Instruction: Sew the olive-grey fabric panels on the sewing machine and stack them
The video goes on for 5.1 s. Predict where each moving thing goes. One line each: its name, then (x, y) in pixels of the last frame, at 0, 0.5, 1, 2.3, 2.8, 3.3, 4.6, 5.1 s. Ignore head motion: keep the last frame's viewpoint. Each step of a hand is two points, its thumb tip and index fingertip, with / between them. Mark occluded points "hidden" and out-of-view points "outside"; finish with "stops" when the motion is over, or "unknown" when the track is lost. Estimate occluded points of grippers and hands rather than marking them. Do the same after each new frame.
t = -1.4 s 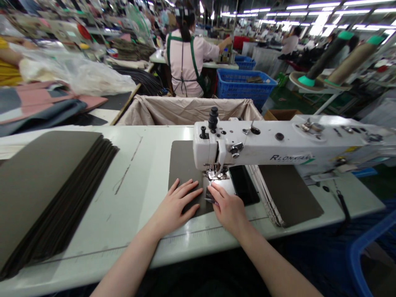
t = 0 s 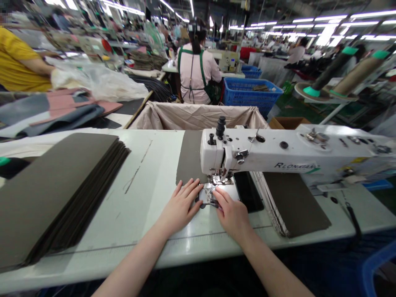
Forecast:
olive-grey fabric panel: (190, 157) (189, 157) (189, 157) (163, 239) (163, 235) (165, 235) (69, 188) (56, 181)
small thread snips: (214, 205) (214, 204) (215, 204) (251, 233) (261, 268) (246, 260) (307, 256) (304, 246)
right hand: (222, 208)/(214, 191) (221, 208)/(214, 191) (220, 207)/(214, 192) (248, 237)/(241, 230) (260, 277)/(258, 273) (248, 269)/(249, 270) (300, 260)/(296, 234) (300, 245)/(297, 222)

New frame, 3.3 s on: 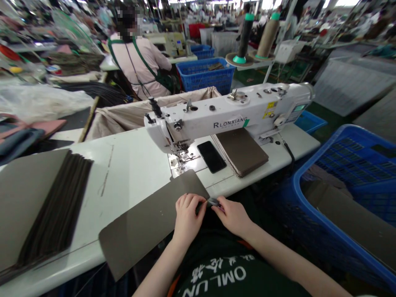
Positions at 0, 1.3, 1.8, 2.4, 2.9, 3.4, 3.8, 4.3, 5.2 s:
olive-grey fabric panel: (153, 218) (25, 214) (11, 216) stops
olive-grey fabric panel: (243, 149) (243, 149) (242, 150) (227, 163) (169, 220) (173, 203) (176, 202) (176, 202) (172, 195)
small thread snips: (214, 203) (245, 181) (246, 177) (240, 211) (178, 188) (183, 175) stops
left hand: (205, 203)/(205, 204) outside outside (92, 185)/(82, 171) (155, 208)/(153, 187) (175, 188)/(176, 175) (178, 185)/(178, 170) (177, 185)/(178, 170) (171, 181)/(176, 172)
right hand: (215, 207)/(218, 209) (241, 185)/(238, 171) (244, 177)/(240, 164) (241, 204)/(227, 195) (177, 195)/(171, 188) (186, 176)/(180, 167) stops

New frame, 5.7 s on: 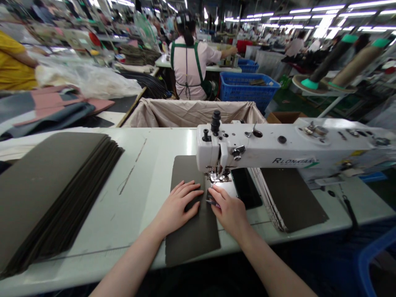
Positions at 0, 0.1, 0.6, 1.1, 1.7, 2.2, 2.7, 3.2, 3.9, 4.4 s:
olive-grey fabric panel: (191, 203) (191, 199) (189, 180) (187, 166) (186, 155) (185, 155) (185, 155) (153, 234) (174, 227) (172, 229)
small thread snips: (211, 201) (211, 201) (211, 201) (210, 200) (211, 201) (211, 201) (214, 201) (231, 212) (257, 260) (245, 259)
left hand: (197, 203)/(205, 193) (197, 203)/(204, 193) (197, 203)/(204, 193) (197, 201)/(203, 192) (199, 199)/(202, 182) (198, 199)/(201, 181) (198, 196)/(196, 177) (160, 241)/(170, 218) (235, 260)/(236, 245) (236, 261)/(236, 260)
right hand: (214, 202)/(209, 189) (213, 203)/(209, 189) (214, 203)/(210, 189) (215, 204)/(210, 190) (216, 205)/(209, 190) (216, 204)/(210, 190) (216, 206)/(211, 192) (231, 218)/(226, 211) (259, 268)/(257, 265) (249, 271)/(250, 267)

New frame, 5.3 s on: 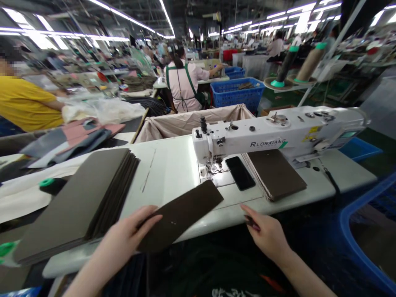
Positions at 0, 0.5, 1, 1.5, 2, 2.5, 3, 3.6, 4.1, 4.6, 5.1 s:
olive-grey fabric panel: (181, 214) (89, 191) stops
olive-grey fabric panel: (277, 172) (277, 173) (275, 169) (210, 220) (195, 223) (202, 210) (203, 210) (202, 211) (201, 210) (200, 202) (199, 193)
small thread snips: (250, 220) (280, 200) (293, 197) (207, 267) (213, 186) stops
left hand: (155, 215)/(155, 212) (79, 175)/(67, 181) unknown
right hand: (252, 220)/(244, 204) (276, 197)/(275, 181) (293, 200)/(285, 187) (205, 265)/(202, 258) (216, 187)/(209, 176) stops

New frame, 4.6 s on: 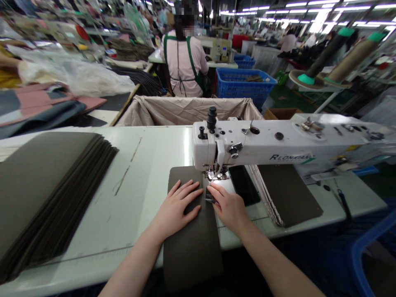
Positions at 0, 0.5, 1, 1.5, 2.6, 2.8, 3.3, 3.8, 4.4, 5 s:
olive-grey fabric panel: (191, 216) (190, 204) (189, 186) (185, 169) (183, 153) (183, 153) (183, 153) (182, 154) (140, 237) (182, 244)
small thread snips: (210, 200) (210, 200) (210, 200) (210, 199) (210, 200) (210, 200) (211, 200) (210, 198) (230, 220) (245, 259)
left hand: (198, 206)/(205, 191) (197, 206)/(204, 191) (196, 204)/(204, 191) (195, 202)/(202, 190) (197, 198)/(199, 181) unknown
right hand: (216, 201)/(209, 187) (216, 201)/(209, 187) (216, 202)/(208, 187) (217, 202)/(209, 187) (218, 202)/(208, 187) (218, 202)/(209, 187) (218, 202)/(209, 187) (217, 202)/(209, 188) (231, 226)/(226, 218) (243, 267)/(244, 268)

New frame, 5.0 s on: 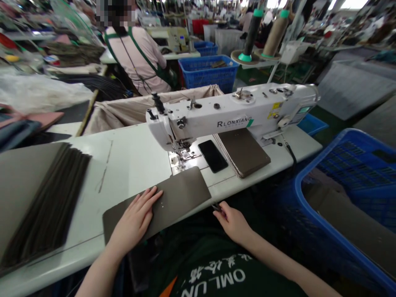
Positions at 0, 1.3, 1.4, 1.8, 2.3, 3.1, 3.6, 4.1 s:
olive-grey fabric panel: (158, 205) outside outside outside (1, 183) stops
olive-grey fabric panel: (244, 151) (244, 151) (244, 151) (244, 151) (240, 150) (179, 207) (180, 207) (178, 211)
olive-grey fabric panel: hidden hidden hidden hidden hidden (232, 160) (246, 152) (246, 153)
small thread snips: (218, 209) (238, 199) (244, 191) (248, 179) (251, 177) hidden hidden (185, 178)
left hand: (151, 211)/(161, 193) (21, 215)/(20, 205) unknown
right hand: (216, 214)/(218, 214) (231, 198)/(228, 195) (237, 191)/(233, 185) (242, 178)/(241, 161) (252, 178)/(242, 168) (249, 184)/(234, 172) (279, 164)/(263, 153) (192, 179)/(179, 170)

